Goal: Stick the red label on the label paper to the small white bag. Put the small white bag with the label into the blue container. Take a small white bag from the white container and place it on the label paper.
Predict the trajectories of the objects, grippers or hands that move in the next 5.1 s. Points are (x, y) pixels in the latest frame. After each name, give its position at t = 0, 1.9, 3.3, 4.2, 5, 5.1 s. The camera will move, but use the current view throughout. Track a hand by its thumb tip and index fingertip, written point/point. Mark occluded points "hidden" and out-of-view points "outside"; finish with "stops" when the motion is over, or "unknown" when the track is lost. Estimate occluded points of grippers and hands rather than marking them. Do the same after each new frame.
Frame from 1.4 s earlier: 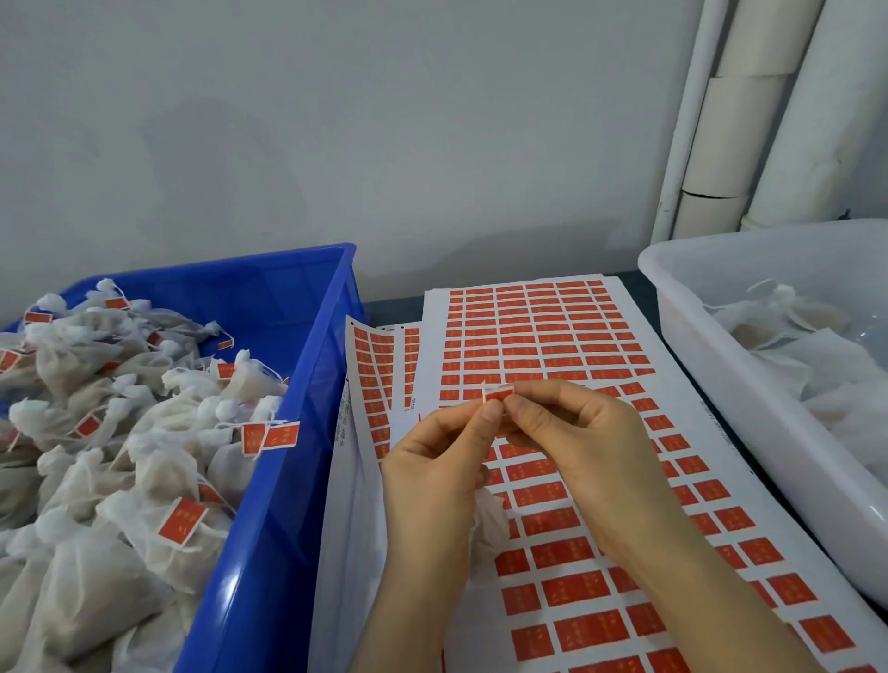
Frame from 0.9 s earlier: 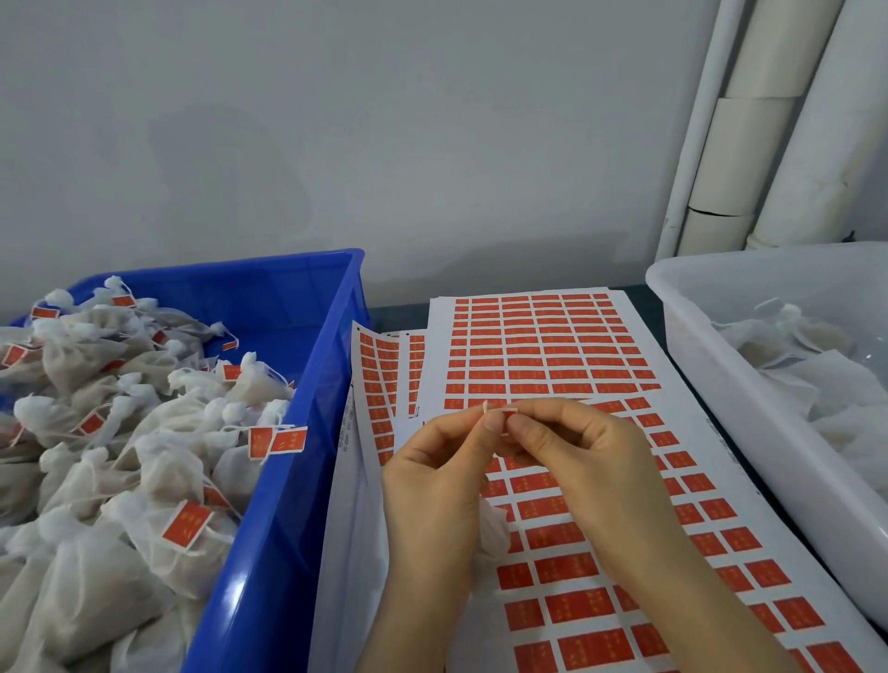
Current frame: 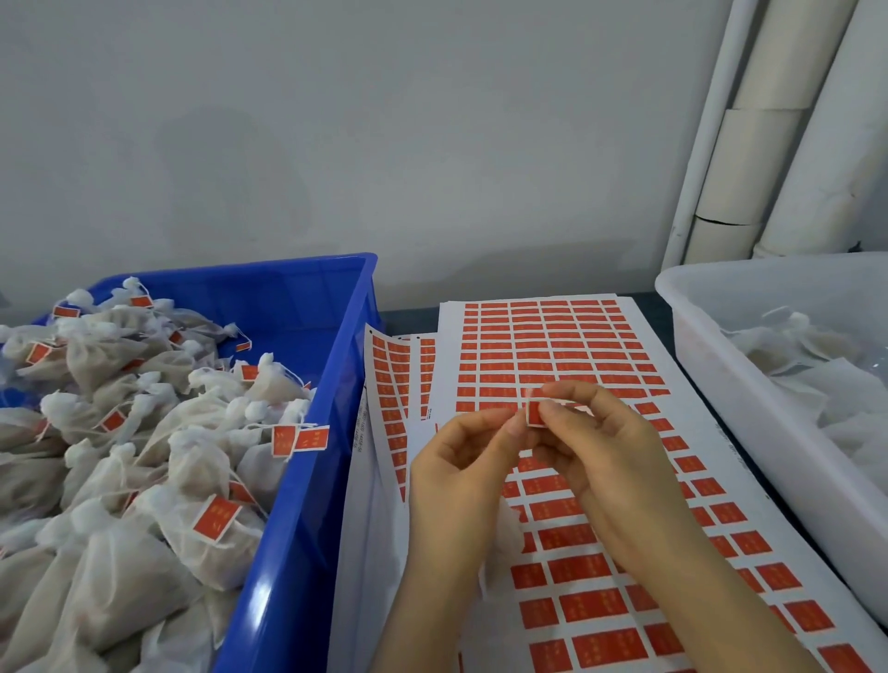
small white bag: (505, 544) (39, 510) stops
red label: (537, 413) (35, 561) stops
small white bag: hidden hidden outside (550, 468) (500, 456) (503, 459)
sheet of red labels: (597, 558) (620, 546) (612, 520) (582, 464) stops
left hand: (520, 411)/(519, 409) (613, 570)/(589, 486) (560, 494)/(551, 431) (568, 442)/(549, 443) (502, 418)/(488, 427) (512, 420)/(496, 426)
right hand: (541, 397)/(539, 381) (470, 352)/(445, 354) outside (554, 389)/(543, 352) (558, 385)/(522, 386) (539, 411)/(528, 410)

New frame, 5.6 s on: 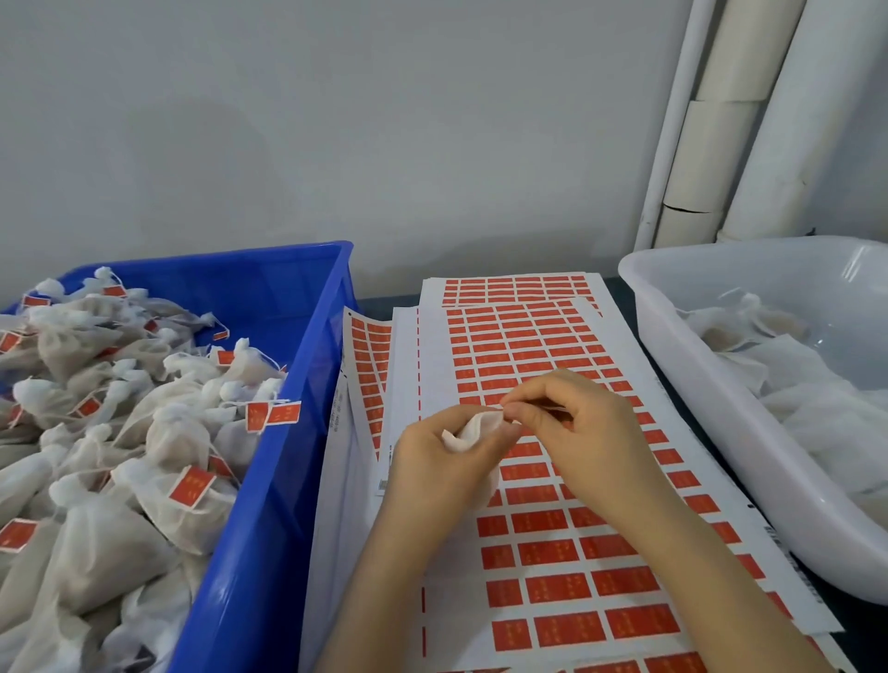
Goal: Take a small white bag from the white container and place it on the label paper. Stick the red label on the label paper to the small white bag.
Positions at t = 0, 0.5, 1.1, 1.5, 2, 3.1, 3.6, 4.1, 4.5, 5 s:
small white bag: (479, 444) (492, 456) (514, 469) (504, 466) (520, 453) (473, 459) (452, 456) (466, 465) (470, 459) (456, 449)
left hand: (516, 411)/(507, 413) (517, 423)/(511, 416) (540, 436)/(530, 460) (564, 455)/(524, 397) (496, 420)/(567, 460) (462, 409)/(483, 439) (488, 442)/(488, 469) (476, 458)/(471, 453) (477, 444)/(467, 415) (440, 437)/(455, 458)
right hand: (501, 403)/(495, 405) (567, 358)/(571, 355) (569, 370)/(564, 368) (543, 377)/(537, 372) (545, 367)/(539, 364) (476, 432)/(480, 448) (489, 452)/(503, 463) (472, 477)/(476, 479) (464, 467)/(452, 454) (461, 453)/(456, 454)

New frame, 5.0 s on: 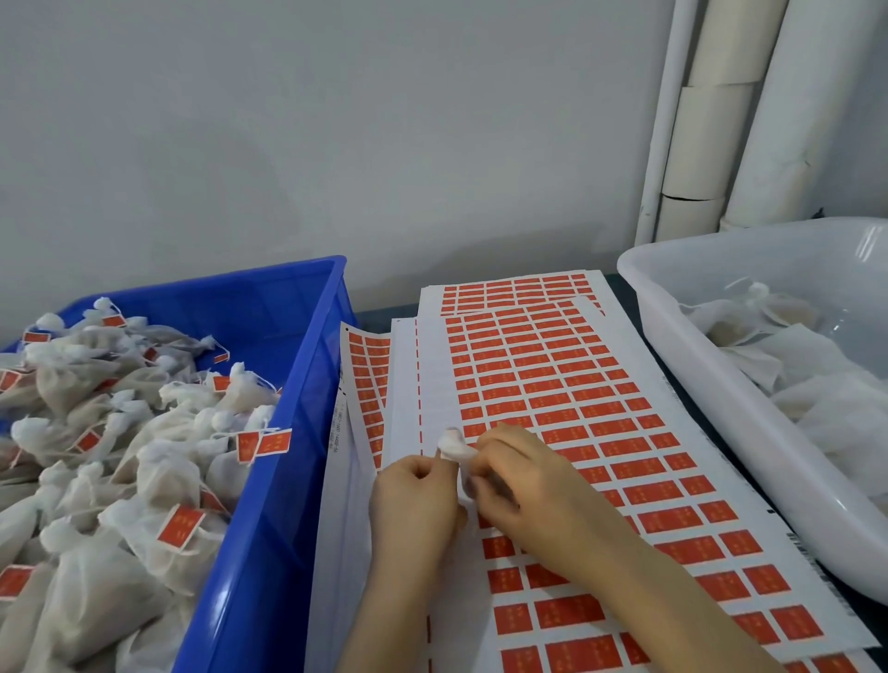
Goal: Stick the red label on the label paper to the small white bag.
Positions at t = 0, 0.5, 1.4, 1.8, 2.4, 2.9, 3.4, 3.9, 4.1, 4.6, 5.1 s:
small white bag: (457, 465) (464, 462) (477, 475) (505, 477) (473, 490) (489, 520) (502, 515) (512, 518) (514, 520) (531, 512) (502, 505)
left hand: (440, 452)/(456, 474) (457, 444)/(469, 461) (462, 421)/(482, 403) (492, 435)/(504, 426) (475, 433)/(485, 410) (489, 453)/(504, 452) (487, 441)/(510, 448) (508, 438)/(514, 432) (509, 439)/(516, 442) (563, 465)/(525, 420) (519, 444)/(518, 440)
right hand: (461, 470)/(456, 470) (468, 475)/(468, 469) (475, 440)/(470, 438) (484, 439)/(474, 441) (480, 449)/(475, 435) (502, 453)/(486, 446) (499, 434)/(468, 431) (490, 430)/(490, 441) (501, 439)/(500, 455) (534, 405)/(523, 433) (553, 387)/(550, 386)

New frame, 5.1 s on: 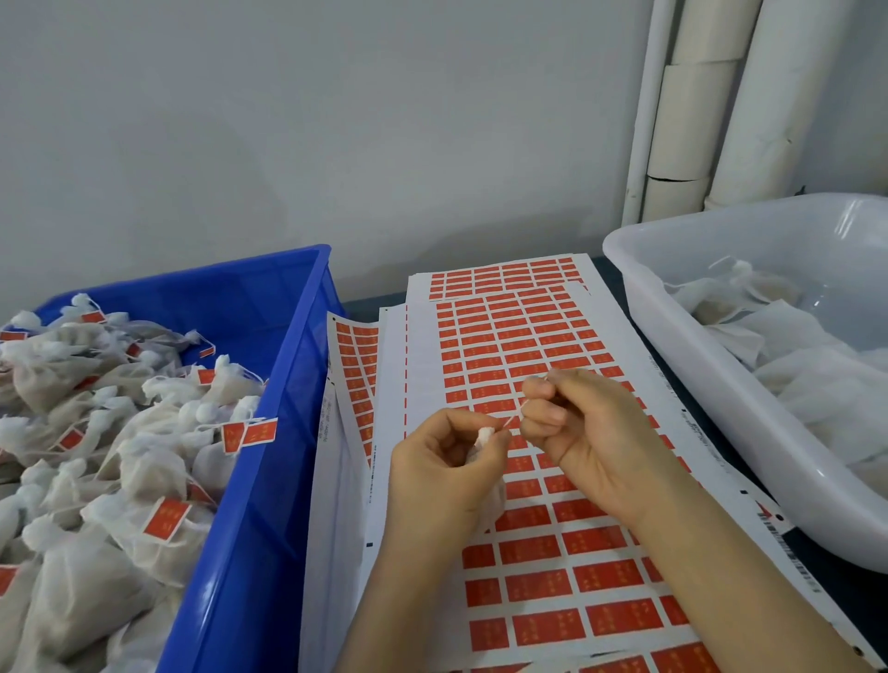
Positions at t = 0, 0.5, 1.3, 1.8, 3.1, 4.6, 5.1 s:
small white bag: (491, 486) (488, 476) (471, 580) (393, 572) outside outside outside
red label: hidden hidden (511, 640) (511, 640) (522, 559) (548, 625) (547, 633)
sheet of red labels: (529, 420) (529, 420) (529, 420) (536, 423) (551, 445) (547, 460) (542, 463)
left hand: (507, 425)/(506, 421) (517, 413)/(515, 406) (501, 428)/(531, 438) (402, 410)/(438, 421) (516, 593)/(541, 592) (523, 605)/(501, 576) (532, 621)/(499, 576)
right hand: (539, 368)/(536, 367) (553, 359)/(560, 364) (487, 399)/(479, 404) (500, 665)/(482, 540) (518, 643)/(539, 579) (536, 589)/(544, 620) (536, 602)/(531, 621)

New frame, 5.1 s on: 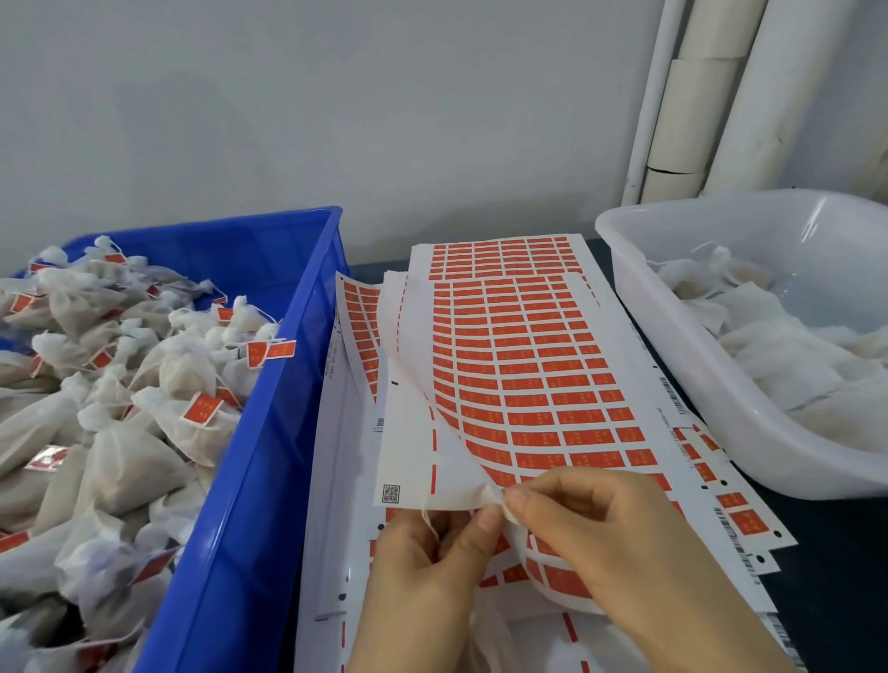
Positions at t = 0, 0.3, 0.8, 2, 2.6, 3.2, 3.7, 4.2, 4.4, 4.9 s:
small white bag: (488, 641) (491, 639) (489, 643) (451, 657) (487, 428) (483, 425) (491, 432) (499, 436) (498, 439) (492, 442)
red label: (513, 508) (504, 503) (521, 513) (605, 454) (539, 263) (487, 333) (489, 332) (496, 330) (481, 339) (490, 348)
left hand: (502, 500)/(478, 469) (493, 519)/(499, 486) (491, 521)/(496, 483) (406, 535)/(379, 614) (481, 319)/(495, 315) (478, 339)/(489, 328) (481, 344)/(498, 332) (498, 347)/(512, 327) (483, 335)/(496, 333) (491, 341)/(505, 344)
right hand: (506, 482)/(501, 498) (498, 506)/(493, 500) (512, 483)/(504, 507) (615, 456)/(607, 459) (540, 248)/(527, 246) (505, 328)/(505, 284) (500, 326)/(504, 286) (497, 325)/(513, 299) (497, 323)/(501, 301) (500, 334)/(495, 332)

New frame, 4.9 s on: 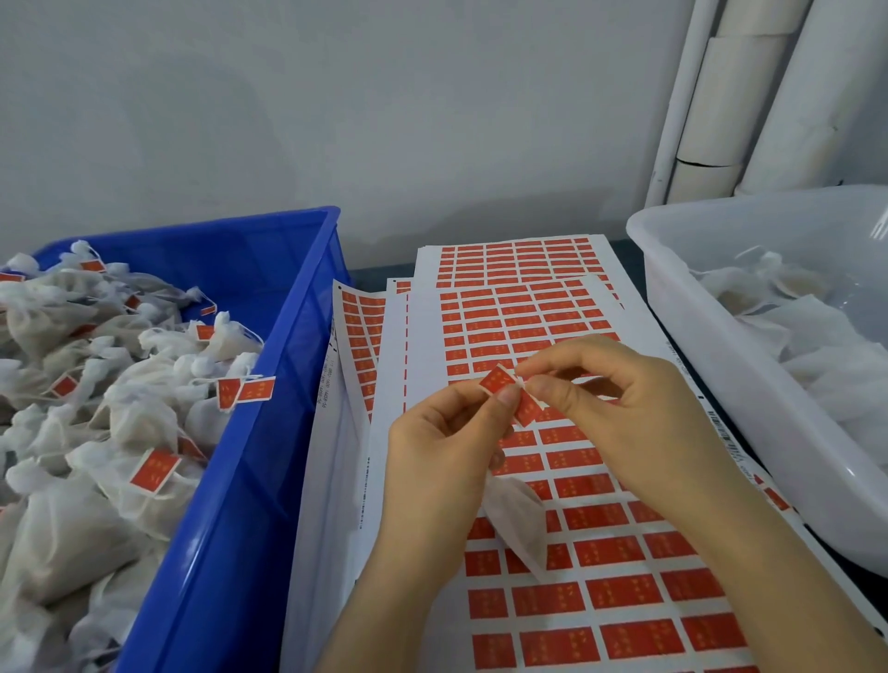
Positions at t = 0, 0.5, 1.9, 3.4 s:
red label: (512, 394) (523, 397) (497, 382) (490, 394)
left hand: (515, 386)/(531, 387) (528, 385)/(482, 371) (483, 376)/(501, 380) (474, 379)/(489, 390)
right hand: (525, 375)/(520, 374) (529, 371)/(532, 382) (510, 387)/(501, 359) (496, 385)/(481, 384)

